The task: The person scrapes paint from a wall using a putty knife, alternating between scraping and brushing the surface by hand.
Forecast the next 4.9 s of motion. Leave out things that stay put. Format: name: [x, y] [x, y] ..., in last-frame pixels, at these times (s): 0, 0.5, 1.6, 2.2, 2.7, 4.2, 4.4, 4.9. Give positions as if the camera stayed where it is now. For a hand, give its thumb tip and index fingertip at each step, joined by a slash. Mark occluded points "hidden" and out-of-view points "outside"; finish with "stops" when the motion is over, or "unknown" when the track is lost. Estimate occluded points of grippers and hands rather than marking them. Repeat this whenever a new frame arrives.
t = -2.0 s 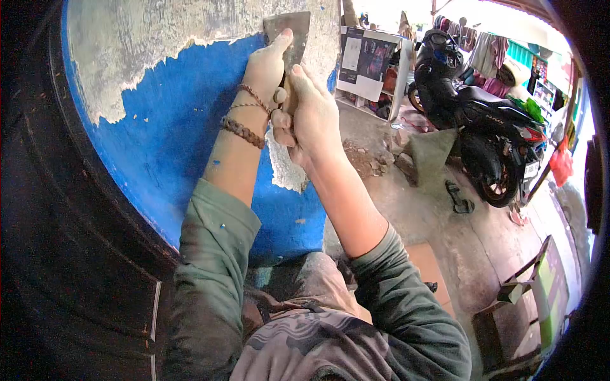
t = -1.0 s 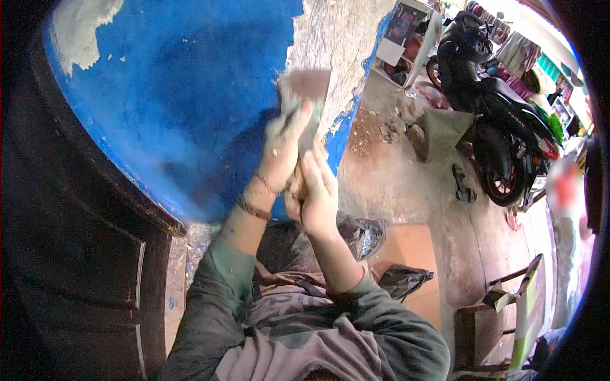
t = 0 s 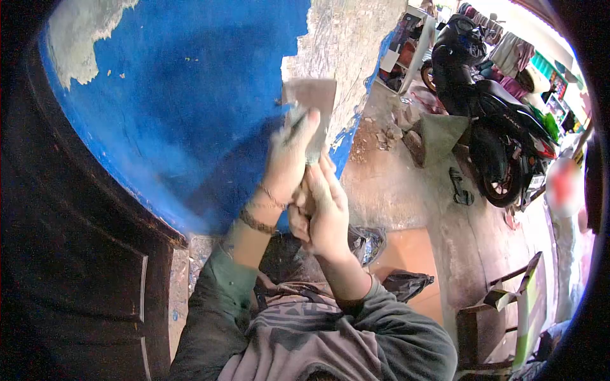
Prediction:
metal putty knife with wooden handle: [313, 150] [323, 92] [328, 126] [334, 51] [344, 90] [351, 63] [350, 9] [389, 39]
left hand: [312, 105]/[320, 114] [321, 42]/[338, 60] [324, 76]/[323, 72] [330, 10]/[347, 28] [336, 35]/[343, 38] [343, 9]/[351, 20] outside [370, 60]/[343, 52]
right hand: [315, 167]/[313, 143] [331, 107]/[314, 96] [334, 142]/[324, 119] [348, 72]/[330, 71] [356, 108]/[338, 105] [366, 70]/[347, 68] [373, 8]/[350, 17] [413, 71]/[410, 54]

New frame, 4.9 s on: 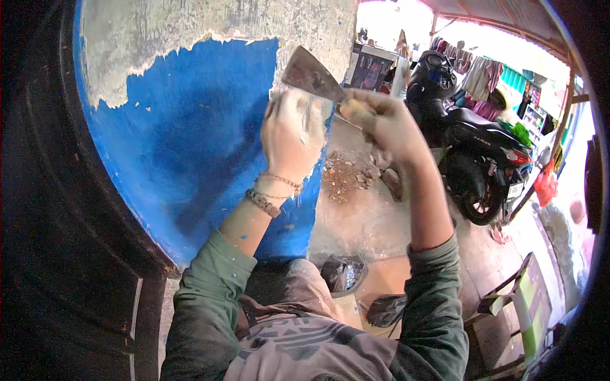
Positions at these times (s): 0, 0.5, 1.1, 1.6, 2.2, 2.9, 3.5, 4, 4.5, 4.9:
metal putty knife with wooden handle: [330, 90] [348, 58] [325, 46] [314, 48] [315, 41] [318, 79] [313, 81] [314, 59] [316, 52] [304, 50]
left hand: [319, 106]/[305, 102] [336, 96]/[324, 56] [323, 88]/[305, 53] [320, 92]/[301, 53] [321, 100]/[305, 55] [326, 123]/[308, 78] [318, 128]/[300, 87] [322, 113]/[308, 68] [326, 104]/[309, 55] [326, 105]/[301, 58]
right hand: [344, 108]/[348, 98] [363, 61]/[362, 54] [339, 43]/[342, 39] [331, 48]/[332, 39] [338, 37]/[337, 27] [336, 86]/[338, 78] [332, 82]/[333, 74] [330, 60]/[333, 52] [333, 50]/[341, 45] [313, 52]/[320, 47]

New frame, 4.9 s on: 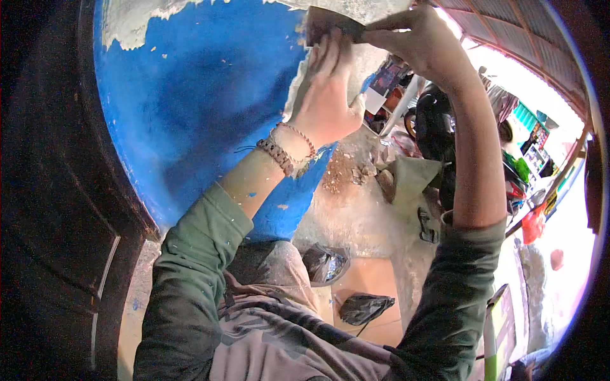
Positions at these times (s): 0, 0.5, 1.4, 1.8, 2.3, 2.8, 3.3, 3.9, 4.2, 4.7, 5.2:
metal putty knife with wooden handle: [355, 30] [354, 40] [368, 61] [362, 81] [345, 176] [359, 213] [326, 223] [310, 214] [317, 220] [308, 218] [299, 184]
left hand: [360, 90]/[349, 37] [360, 95]/[352, 46] [362, 117]/[353, 63] [352, 130]/[347, 78] [325, 57]/[332, 30] [317, 166]/[319, 137] [279, 62]/[277, 30] [280, 19]/outside [298, 96]/[316, 72] [275, 178]/[274, 160] [308, 204]/[295, 173]
right hand: [367, 34]/[372, 32] [365, 43]/[370, 34] [373, 68]/[377, 60] [373, 88]/[375, 80] [352, 196]/[350, 188] [357, 229]/[355, 221] [329, 235]/[323, 227] [317, 232]/[312, 223] [320, 238]/[320, 228] [312, 237]/[312, 225] [308, 207]/[305, 193]

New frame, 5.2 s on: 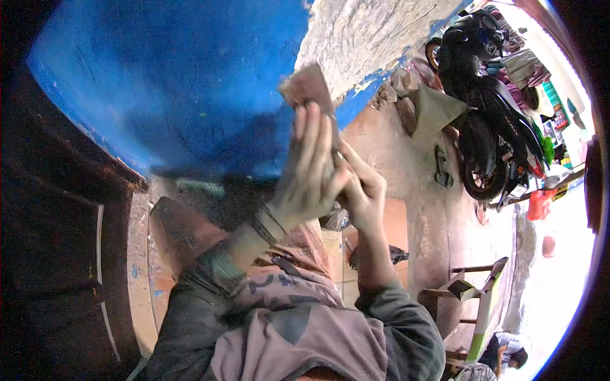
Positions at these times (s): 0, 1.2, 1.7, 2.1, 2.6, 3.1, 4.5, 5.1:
metal putty knife with wooden handle: [330, 129] [298, 176] [344, 144] [306, 127] [318, 129] [313, 126] [258, 121] [263, 133]
left hand: [344, 165]/[325, 112] [137, 212]/[137, 214] [354, 178]/[337, 121] [340, 171]/[309, 114] [349, 188]/[321, 126] [350, 190]/[311, 127] [292, 171]/[266, 123] [285, 178]/[270, 131]
right hand: [342, 166]/[337, 141] [312, 197]/[309, 176] [347, 171]/[349, 148] [323, 166]/[325, 136] [338, 169]/[336, 144] [337, 165]/[331, 138] [287, 162]/[280, 136] [286, 172]/[281, 147]

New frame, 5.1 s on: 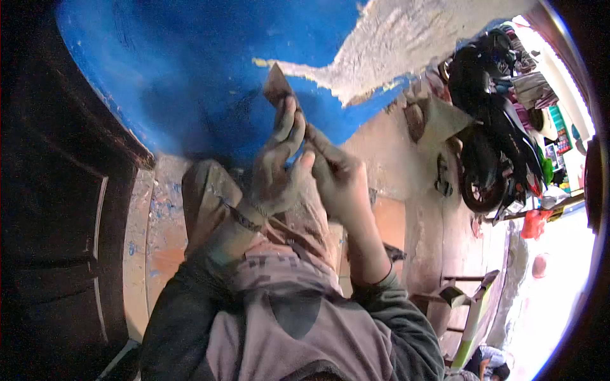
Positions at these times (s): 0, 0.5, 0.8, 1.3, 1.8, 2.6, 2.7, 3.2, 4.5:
metal putty knife with wooden handle: [297, 114] [296, 117] [307, 121] [295, 118] [295, 175] [321, 140] [323, 140] [342, 118] [386, 68]
left hand: [313, 159]/[304, 113] [314, 152]/[302, 113] [322, 156]/[306, 116] [309, 148]/[292, 109] [276, 165]/[259, 140] [325, 111]/[326, 133] [327, 105]/[328, 126] [347, 87]/[348, 114] [394, 38]/[387, 64]
right hand: [314, 154]/[312, 130] [318, 152]/[314, 127] [319, 151]/[316, 123] [309, 143]/[302, 119] [307, 192]/[299, 177] [312, 157]/[303, 150] [319, 151]/[306, 143] [336, 143]/[328, 129] [385, 98]/[357, 102]

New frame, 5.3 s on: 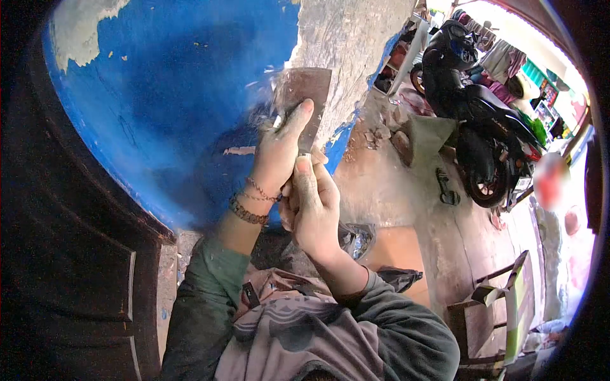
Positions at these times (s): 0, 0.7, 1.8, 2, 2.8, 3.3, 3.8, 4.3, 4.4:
metal putty knife with wooden handle: [306, 143] [317, 96] [323, 53] [321, 56] [325, 96] [328, 35] [327, 41] [329, 44] outside
left hand: [307, 108]/[313, 126] [320, 63]/[327, 80] [324, 14]/[329, 40] [319, 17]/[324, 37] [325, 37]/[326, 48] outside/[338, 24] outside/[333, 11] outside/[338, 10] outside
right hand: [306, 162]/[291, 175] [319, 121]/[299, 124] [325, 71]/[304, 88] [326, 72]/[300, 88] [324, 98]/[311, 87] [319, 66]/[315, 62] [323, 72]/[311, 70] [332, 47]/[311, 54] [332, 22]/[310, 29]

